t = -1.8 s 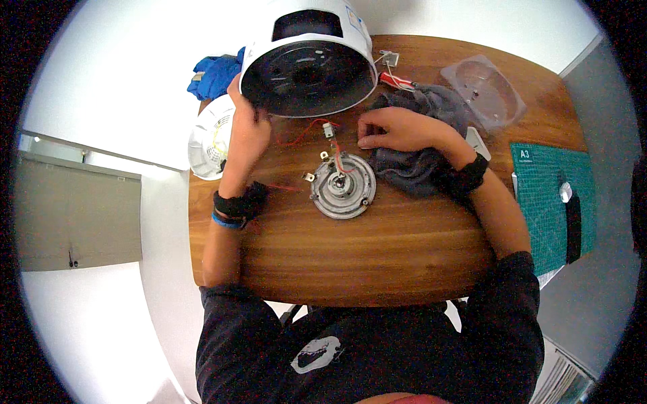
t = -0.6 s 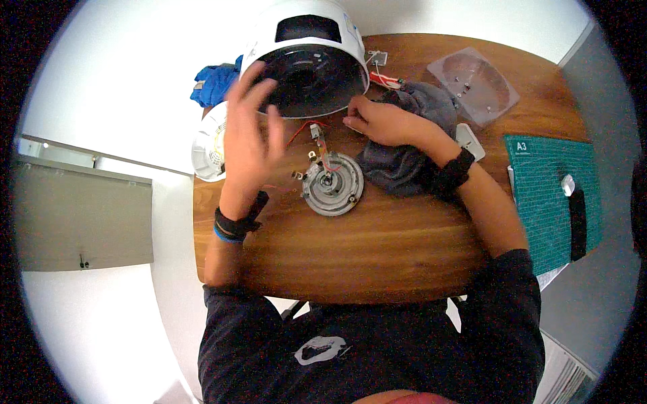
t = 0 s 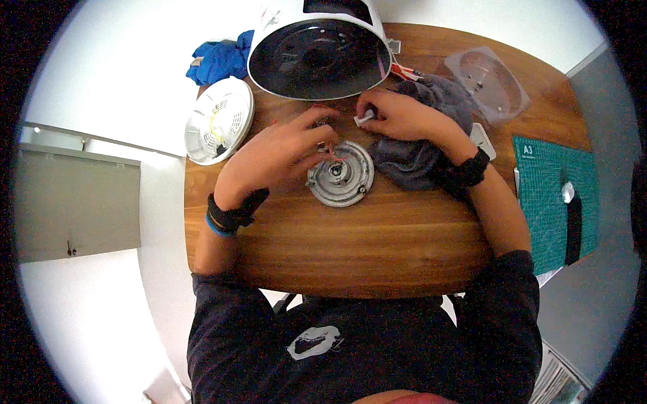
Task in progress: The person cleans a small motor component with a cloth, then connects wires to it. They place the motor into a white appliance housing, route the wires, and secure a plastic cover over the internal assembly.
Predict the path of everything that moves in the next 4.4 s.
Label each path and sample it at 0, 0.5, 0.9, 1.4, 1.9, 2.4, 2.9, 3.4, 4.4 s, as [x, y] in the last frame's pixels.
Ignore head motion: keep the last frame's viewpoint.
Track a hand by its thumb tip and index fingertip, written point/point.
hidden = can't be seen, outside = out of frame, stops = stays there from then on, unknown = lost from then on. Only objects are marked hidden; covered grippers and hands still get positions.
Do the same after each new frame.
round metal heating plate with lever and wires: [340, 173] [340, 173] [339, 172] [339, 173] [338, 175] [339, 177] [339, 178] [339, 180] [335, 186]
small white plastic switch button: [364, 118] [366, 117] [366, 116] [366, 117] [362, 125] [366, 97] [361, 116] [361, 118] [352, 123]
left hand: [327, 158]/[331, 140] [316, 154]/[325, 120] [314, 142]/[319, 116] [304, 146]/[321, 109] [307, 152]/[327, 128] [315, 162]/[341, 128] [322, 166]/[346, 137] [328, 174]/[355, 142] [332, 173]/[347, 105]
right hand: [364, 127]/[361, 113] [365, 122]/[361, 112] [364, 122]/[360, 113] [365, 124]/[358, 114] [363, 127]/[360, 120] [369, 99]/[359, 95] [367, 117]/[353, 106] [365, 114]/[358, 102] [366, 135]/[345, 115]

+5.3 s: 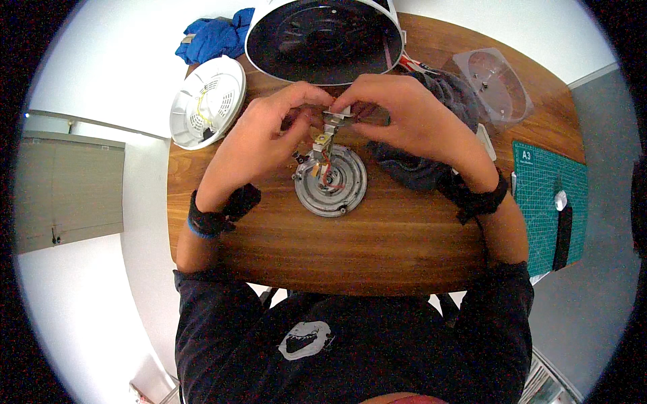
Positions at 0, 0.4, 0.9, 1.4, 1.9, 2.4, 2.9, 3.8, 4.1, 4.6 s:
white rice cooker housing with hinged lid: [323, 31] [323, 31] [323, 31] [323, 31] [323, 31] [319, 17] [318, 25] [341, 24] [358, 18] [342, 13]
small white plastic switch button: [340, 111] [334, 111] [332, 117] [326, 110] [329, 117] stops
dark gray cloth: [412, 165] [412, 165] [412, 165] [412, 165] [412, 165] [412, 165] [412, 165] [427, 38] [406, 49] [380, 30]
left hand: [312, 117]/[328, 98] [310, 126]/[323, 109] [310, 131]/[315, 119] [310, 126]/[312, 116] [243, 61]/[253, 53] [286, 73]/outside [267, 49]/[255, 14] [330, 44]/outside [351, 55]/outside [348, 56]/outside
right hand: [355, 132]/[339, 108] [354, 126]/[346, 111] [352, 128]/[342, 116] [354, 124]/[337, 106] [406, 19]/outside [380, 38]/outside [383, 54]/[393, 10] [441, 68]/[454, 39] [415, 44]/[433, 26] [370, 54]/[387, 23]

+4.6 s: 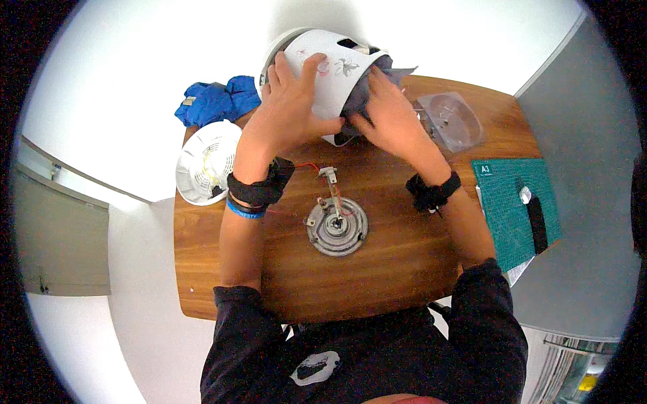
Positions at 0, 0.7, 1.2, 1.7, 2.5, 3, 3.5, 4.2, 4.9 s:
dark gray cloth: [362, 96] [359, 116] [354, 152] [358, 135] [348, 160] [351, 152] [353, 154] [369, 133] [375, 155]
left hand: [335, 117]/[321, 55] [330, 118]/[318, 53] [331, 124]/[320, 55] [331, 104]/[322, 57] [329, 109]/[321, 59] [328, 112]/[319, 61] [333, 109]/[321, 61] [337, 113]/[323, 62] [339, 119]/[322, 59]
right hand: [351, 114]/[361, 87] [360, 113]/[371, 112] [358, 146]/[356, 144] [357, 119]/[345, 109] [358, 154]/[350, 152] [360, 153]/[352, 151] [363, 152]/[354, 150] [374, 110]/[365, 109] [377, 141]/[361, 127]

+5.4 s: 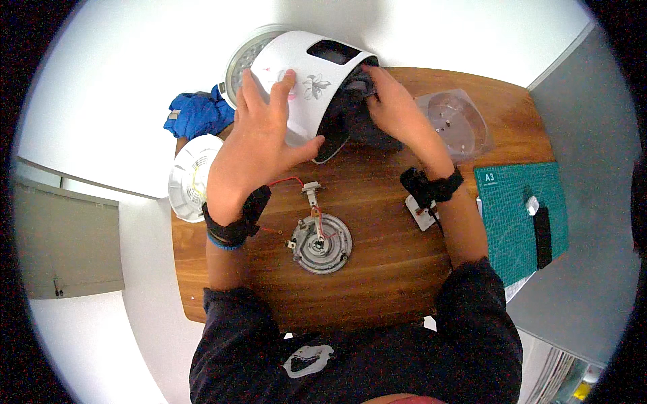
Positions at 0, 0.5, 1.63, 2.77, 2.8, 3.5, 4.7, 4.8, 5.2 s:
white rice cooker housing with hinged lid: [308, 91] [312, 93] [307, 88] [309, 89] [309, 89] [351, 89] [350, 82] [348, 85] [354, 90]
dark gray cloth: [362, 111] [362, 125] [334, 145] [353, 163] [357, 164] [409, 156] stops
left hand: [310, 138]/[289, 72] [306, 139]/[283, 72] [304, 137]/[287, 71] [321, 141]/[297, 70] [322, 141]/[298, 70] [346, 171]/[337, 124] [322, 208]/[328, 173] [316, 220]/[323, 190] [306, 222]/[317, 202]
right hand: [370, 95]/[364, 67] [360, 103]/[362, 85] [343, 149]/[321, 135] [365, 157]/[340, 144] [367, 158]/[340, 145] [393, 106]/[397, 102] [379, 112]/[380, 59] [382, 108]/[376, 57] [386, 108]/[377, 58]

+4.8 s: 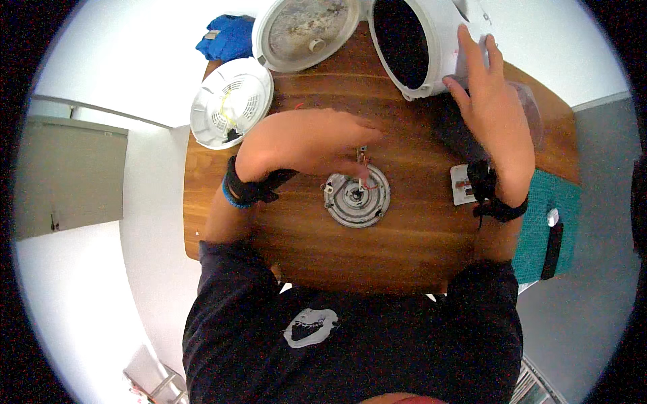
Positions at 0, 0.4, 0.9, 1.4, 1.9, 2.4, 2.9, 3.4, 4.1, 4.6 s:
white rice cooker housing with hinged lid: [427, 42] [432, 50] [426, 52] [428, 50] [427, 50] [430, 46] [430, 42] [423, 39] [422, 41] [405, 47]
round metal heating plate with lever and wires: [357, 195] [357, 195] [356, 192] [360, 165] [361, 137] [362, 138] [358, 137] [371, 83] [360, 78] [346, 93]
small white plastic switch button: hidden hidden hidden [358, 94] [365, 67] [373, 80] [367, 70] [350, 25] hidden hidden
left hand: [361, 169]/[373, 140] [348, 169]/[364, 151] [331, 142]/[358, 132] [336, 120]/[364, 109] [340, 97]/[352, 91] [367, 101]/[370, 84] [358, 82]/[363, 66] [349, 38]/[344, 16] [379, 42]/[384, 34] [381, 62]/[375, 16]
right hand: [454, 76]/[463, 27] [459, 78]/[465, 29] [458, 81]/[473, 29] [455, 78]/[461, 27] [453, 75]/[461, 28] [480, 55]/[500, 34] [472, 62]/[484, 50] [463, 65]/[473, 40] [472, 44]/[467, 41] [450, 90]/[441, 60]

